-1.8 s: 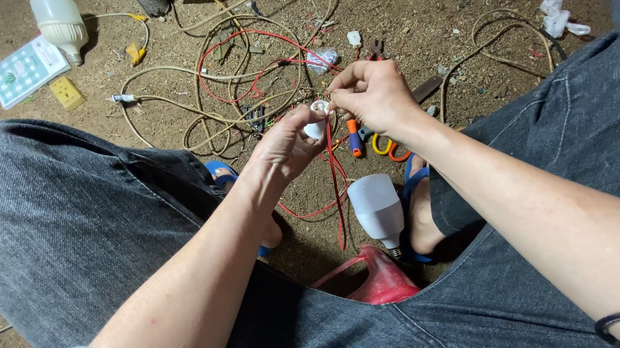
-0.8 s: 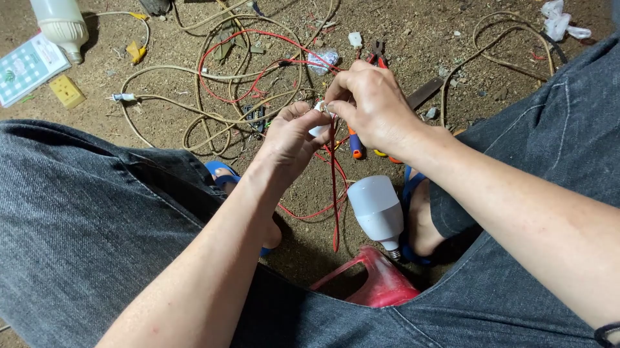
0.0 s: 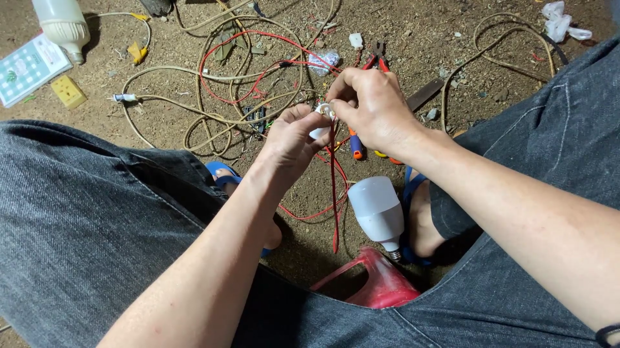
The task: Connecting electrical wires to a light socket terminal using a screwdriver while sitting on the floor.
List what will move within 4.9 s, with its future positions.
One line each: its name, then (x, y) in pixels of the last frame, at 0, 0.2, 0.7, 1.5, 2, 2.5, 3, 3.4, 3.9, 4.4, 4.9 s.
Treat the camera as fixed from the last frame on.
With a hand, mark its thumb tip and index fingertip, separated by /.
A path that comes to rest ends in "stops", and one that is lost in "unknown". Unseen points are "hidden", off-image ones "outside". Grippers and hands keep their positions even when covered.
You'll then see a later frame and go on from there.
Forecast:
right hand: (338, 107)/(330, 103) (337, 110)/(328, 106) (338, 110)/(332, 103) (331, 108)/(333, 104) (329, 109)/(334, 105) (333, 112)/(337, 109) (332, 115)/(336, 114) (334, 116)/(336, 120) (334, 112)/(335, 122) (334, 107)/(335, 121) (338, 106)/(337, 111)

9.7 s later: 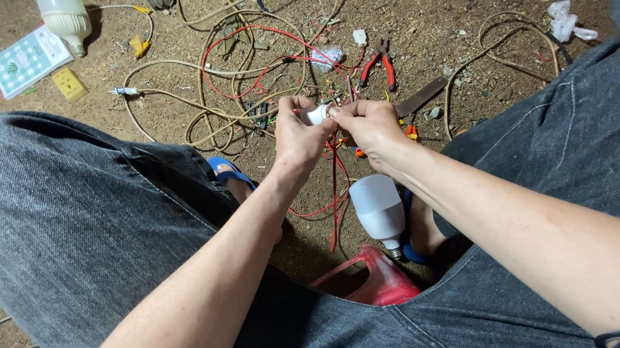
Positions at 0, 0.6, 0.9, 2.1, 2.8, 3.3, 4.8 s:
right hand: (335, 106)/(337, 117) (335, 106)/(338, 111) (331, 109)/(336, 111) (333, 104)/(334, 103) (335, 111)/(337, 112) (336, 115)/(338, 128) (333, 102)/(341, 125)

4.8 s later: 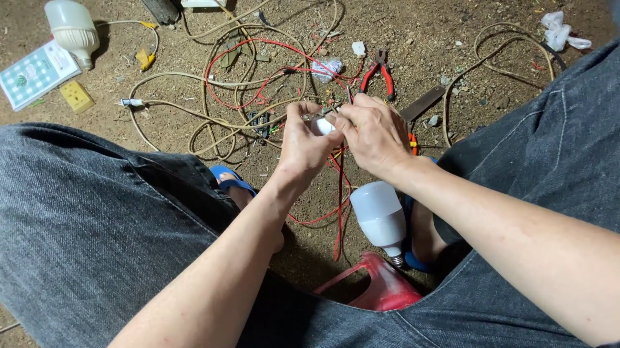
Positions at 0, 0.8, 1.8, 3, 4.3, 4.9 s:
red electrical wire: (340, 187) (352, 190) (347, 186) (344, 186) (335, 187) (339, 186)
left hand: (336, 130)/(317, 107) (350, 137)/(322, 121) (346, 124)/(313, 115) (341, 127)/(316, 111) (334, 130)/(314, 105) (337, 125)/(309, 109)
right hand: (333, 112)/(341, 134) (344, 85)/(354, 140) (344, 119)/(344, 120) (345, 122)/(343, 126) (342, 126)/(342, 135) (339, 125)/(341, 123)

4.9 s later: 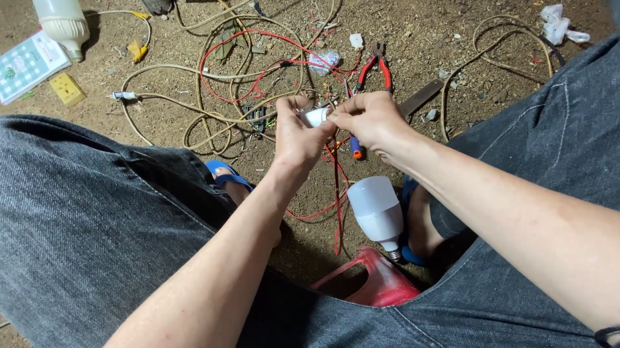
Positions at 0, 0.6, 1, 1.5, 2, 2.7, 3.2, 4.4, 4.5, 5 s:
white light socket: (316, 117) (318, 122) (318, 122) (318, 124) (317, 117) (293, 118) (315, 100) (316, 98) (310, 102) (273, 111)
red electrical wire: (336, 181) (334, 184) (332, 185) (335, 186) (331, 181) (332, 179) (354, 170) (349, 163) (342, 164) (307, 176)
orange and blue screwdriver: (355, 142) (355, 142) (355, 142) (355, 142) (355, 142) (355, 142) (355, 142) (388, 72) (373, 88) (357, 125)
left hand: (334, 119)/(306, 102) (332, 127)/(309, 104) (331, 129)/(310, 103) (330, 131)/(309, 105) (327, 127)/(308, 97) (309, 116)/(289, 109) (329, 100)/(316, 89) (317, 96)/(309, 79) (311, 100)/(304, 84) (278, 105)/(265, 91)
right hand: (336, 119)/(338, 117) (332, 119)/(339, 129) (335, 125)/(338, 130) (335, 128)/(338, 130) (330, 115)/(336, 127) (357, 110)/(360, 118) (427, 101)/(430, 107) (394, 80)/(395, 96) (379, 97)/(382, 100) (369, 129)/(367, 135)

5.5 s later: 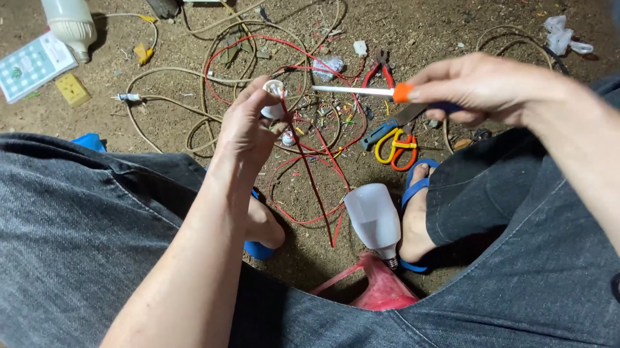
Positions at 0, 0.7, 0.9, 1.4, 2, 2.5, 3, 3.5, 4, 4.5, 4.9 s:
white light socket: (273, 100) (271, 107) (271, 107) (272, 105) (277, 109) (278, 113) (275, 120) (268, 115) (269, 122) stops
red electrical wire: (308, 169) (303, 176) (302, 176) (303, 177) (296, 181) (291, 181) (296, 185) (292, 184) (293, 185) (288, 186) (287, 186)
orange and blue screwdriver: (400, 93) (381, 91) (379, 91) (380, 92) (385, 104) (385, 114) (376, 89) (371, 94) (369, 95) (367, 101) (368, 103)
left hand: (272, 96)/(269, 75) (272, 100)/(265, 95) (273, 101)/(266, 94) (276, 104)/(270, 92) (285, 114)/(279, 95) (286, 117)/(281, 99) (277, 115)/(274, 107) (272, 112)/(269, 104) (272, 117)/(269, 112) (278, 126)/(270, 116) (276, 127)/(269, 118)
right hand: (411, 100)/(398, 100) (405, 103)/(390, 85) (403, 103)/(389, 84) (402, 106)/(391, 87) (400, 103)/(393, 112) (409, 100)/(416, 123) (424, 73)/(404, 59) (416, 64)/(410, 94) (410, 89)/(410, 99) (399, 77)/(403, 100) (400, 107)/(404, 101)

